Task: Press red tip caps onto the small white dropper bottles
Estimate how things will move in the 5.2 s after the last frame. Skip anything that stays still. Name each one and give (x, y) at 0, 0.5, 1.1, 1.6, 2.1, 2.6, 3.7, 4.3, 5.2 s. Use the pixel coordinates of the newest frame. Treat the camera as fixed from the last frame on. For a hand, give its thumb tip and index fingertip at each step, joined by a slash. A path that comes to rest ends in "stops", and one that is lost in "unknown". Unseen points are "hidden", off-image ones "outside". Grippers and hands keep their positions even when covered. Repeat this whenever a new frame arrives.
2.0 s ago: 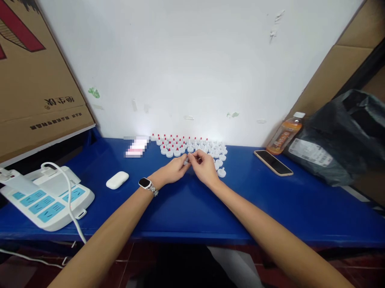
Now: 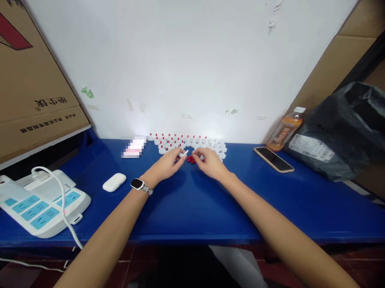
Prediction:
small white dropper bottle: (183, 154) (183, 157) (183, 155) (187, 158) (189, 158) (189, 145) hidden hidden hidden
red tip cap: hidden hidden (192, 155) (192, 153) (192, 154) (192, 138) hidden hidden hidden
small white dropper bottle: hidden hidden hidden hidden hidden hidden (184, 145) (184, 156) (189, 158)
left hand: (187, 157)/(186, 158) (187, 157)/(186, 161) (187, 156)/(186, 160) (192, 158)/(191, 162) (192, 160)/(191, 160) (186, 158)/(186, 152) (184, 152)/(181, 144) (188, 158)/(186, 160) (193, 161)/(192, 163)
right hand: (193, 155)/(191, 157) (192, 163)/(194, 165) (191, 155)/(192, 156) (191, 151)/(193, 153) (192, 149)/(195, 158) (192, 141)/(193, 142) (185, 139)/(186, 143) (196, 160)/(197, 161) (191, 151)/(192, 156)

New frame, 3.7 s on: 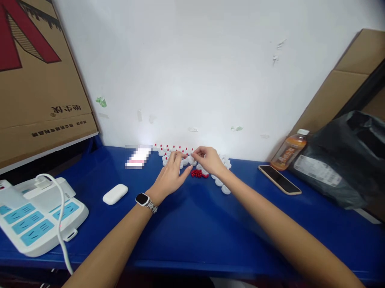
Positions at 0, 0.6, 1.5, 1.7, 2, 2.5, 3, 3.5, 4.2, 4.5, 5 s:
small white dropper bottle: (190, 159) (190, 170) (195, 172) (196, 170) (195, 169) (191, 165) (189, 162) hidden hidden hidden hidden
red tip cap: hidden hidden (199, 169) (199, 166) (198, 164) (193, 159) (191, 157) hidden hidden hidden hidden
small white dropper bottle: hidden hidden hidden hidden hidden (211, 183) (211, 183) (211, 183) (192, 175) stops
left hand: (191, 167)/(188, 158) (194, 173)/(192, 174) (200, 177)/(198, 178) (200, 174)/(199, 174) (199, 173)/(199, 173) (184, 166)/(184, 165) (185, 168)/(184, 170) (189, 170)/(187, 172) (197, 177)/(193, 180) (194, 181)/(194, 180) (194, 181)/(195, 180)
right hand: (192, 153)/(192, 156) (202, 175)/(202, 176) (198, 166)/(199, 171) (200, 164)/(199, 169) (198, 164)/(199, 168) (194, 161)/(194, 162) (190, 159)/(190, 158) (211, 180)/(210, 181) (201, 177)/(202, 178) (200, 176)/(200, 179) (204, 174)/(202, 171)

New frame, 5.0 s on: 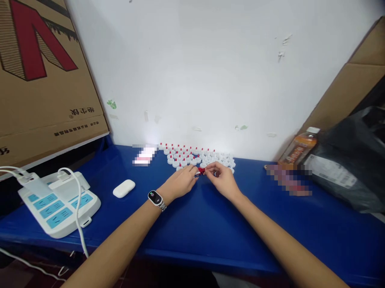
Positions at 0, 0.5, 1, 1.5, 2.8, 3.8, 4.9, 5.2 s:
small white dropper bottle: (197, 173) (200, 173) (202, 173) (200, 171) (188, 165) (193, 164) hidden hidden
red tip cap: (205, 170) (203, 170) (204, 169) (203, 167) (190, 159) (195, 157) hidden hidden
left hand: (198, 179)/(198, 178) (201, 177)/(200, 177) (203, 177)/(202, 177) (203, 174)/(204, 172) (184, 166)/(185, 165) (184, 166)/(185, 166) (191, 161)/(188, 162) (191, 160)/(188, 163)
right hand: (207, 172)/(205, 169) (203, 168)/(206, 170) (205, 167)/(207, 172) (204, 168)/(205, 174) (191, 162)/(190, 163) (194, 160)/(193, 161) (211, 161)/(211, 163) (210, 167)/(209, 168)

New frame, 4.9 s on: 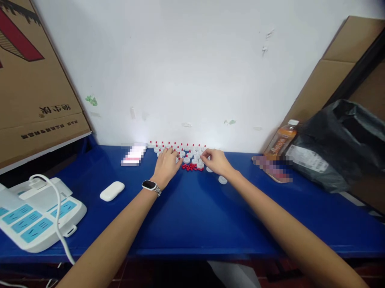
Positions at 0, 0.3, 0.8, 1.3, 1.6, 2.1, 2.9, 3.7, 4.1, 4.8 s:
small white dropper bottle: (200, 164) (200, 164) (199, 162) (196, 163) (191, 169) (194, 172) (193, 168) (192, 167) (195, 149) (188, 148)
red tip cap: hidden hidden hidden hidden hidden (201, 169) (195, 163) (194, 162) (198, 144) (188, 143)
left hand: (182, 158)/(179, 159) (182, 157)/(179, 160) (179, 156)/(178, 159) (193, 166)/(193, 156) (194, 172)/(193, 169) (197, 177)/(195, 174) (196, 172)/(194, 174) (195, 172)/(193, 172) (189, 165)/(186, 154) (181, 165)/(180, 170)
right hand: (202, 157)/(201, 159) (201, 162)/(200, 163) (203, 160)/(201, 162) (199, 160)/(196, 162) (202, 162)/(199, 165) (204, 169)/(204, 172) (195, 160)/(196, 161) (193, 160)/(194, 164) (197, 145)/(199, 147) (188, 145)/(186, 145)

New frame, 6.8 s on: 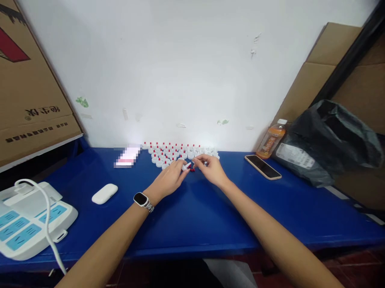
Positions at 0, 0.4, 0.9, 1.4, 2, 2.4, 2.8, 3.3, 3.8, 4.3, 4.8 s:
small white dropper bottle: (186, 166) (185, 168) (184, 167) (189, 168) (189, 168) (188, 166) (192, 160) (187, 158) hidden hidden hidden
red tip cap: hidden hidden (195, 163) (192, 163) (191, 164) (191, 161) (196, 155) (188, 153) hidden hidden hidden
small white dropper bottle: hidden hidden hidden hidden hidden hidden hidden hidden (201, 166) (182, 165) (184, 168)
left hand: (189, 170)/(189, 167) (188, 171)/(189, 168) (188, 170)/(188, 168) (191, 173)/(192, 172) (191, 174)/(190, 174) (190, 170)/(189, 172) (188, 171)/(186, 162) (179, 165)/(176, 168) (187, 170)/(185, 172) (186, 169)/(185, 165) (188, 172)/(186, 170)
right hand: (194, 160)/(192, 164) (194, 169)/(194, 170) (196, 165)/(195, 167) (192, 161)/(192, 164) (190, 162)/(194, 166) (191, 159)/(193, 167) (195, 156)/(198, 157) (188, 157)/(186, 157) (203, 163)/(201, 165) (192, 164)/(192, 165) (195, 168)/(194, 170)

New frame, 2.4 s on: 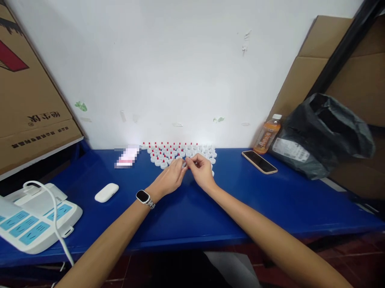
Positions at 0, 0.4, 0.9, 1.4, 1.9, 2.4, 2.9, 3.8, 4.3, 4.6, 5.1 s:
red tip cap: (186, 159) (192, 153) (185, 152) hidden hidden hidden hidden hidden hidden hidden hidden
small white dropper bottle: hidden hidden hidden (198, 164) (179, 164) (181, 166) (183, 166) stops
left hand: (186, 168)/(186, 170) (184, 169)/(182, 160) (176, 164)/(173, 166) (184, 168)/(182, 170) (182, 167)/(182, 163) (185, 169)/(183, 168) (186, 170)/(186, 167) (190, 171)/(188, 171) stops
right hand: (186, 158)/(189, 165) (191, 154)/(194, 155) (185, 155)/(183, 156) (199, 160)/(198, 163) (189, 162)/(189, 163) (191, 166)/(191, 168) (188, 161)/(188, 160) (189, 158)/(189, 163) (188, 158)/(191, 165) (187, 159)/(191, 164) (189, 159)/(187, 164)

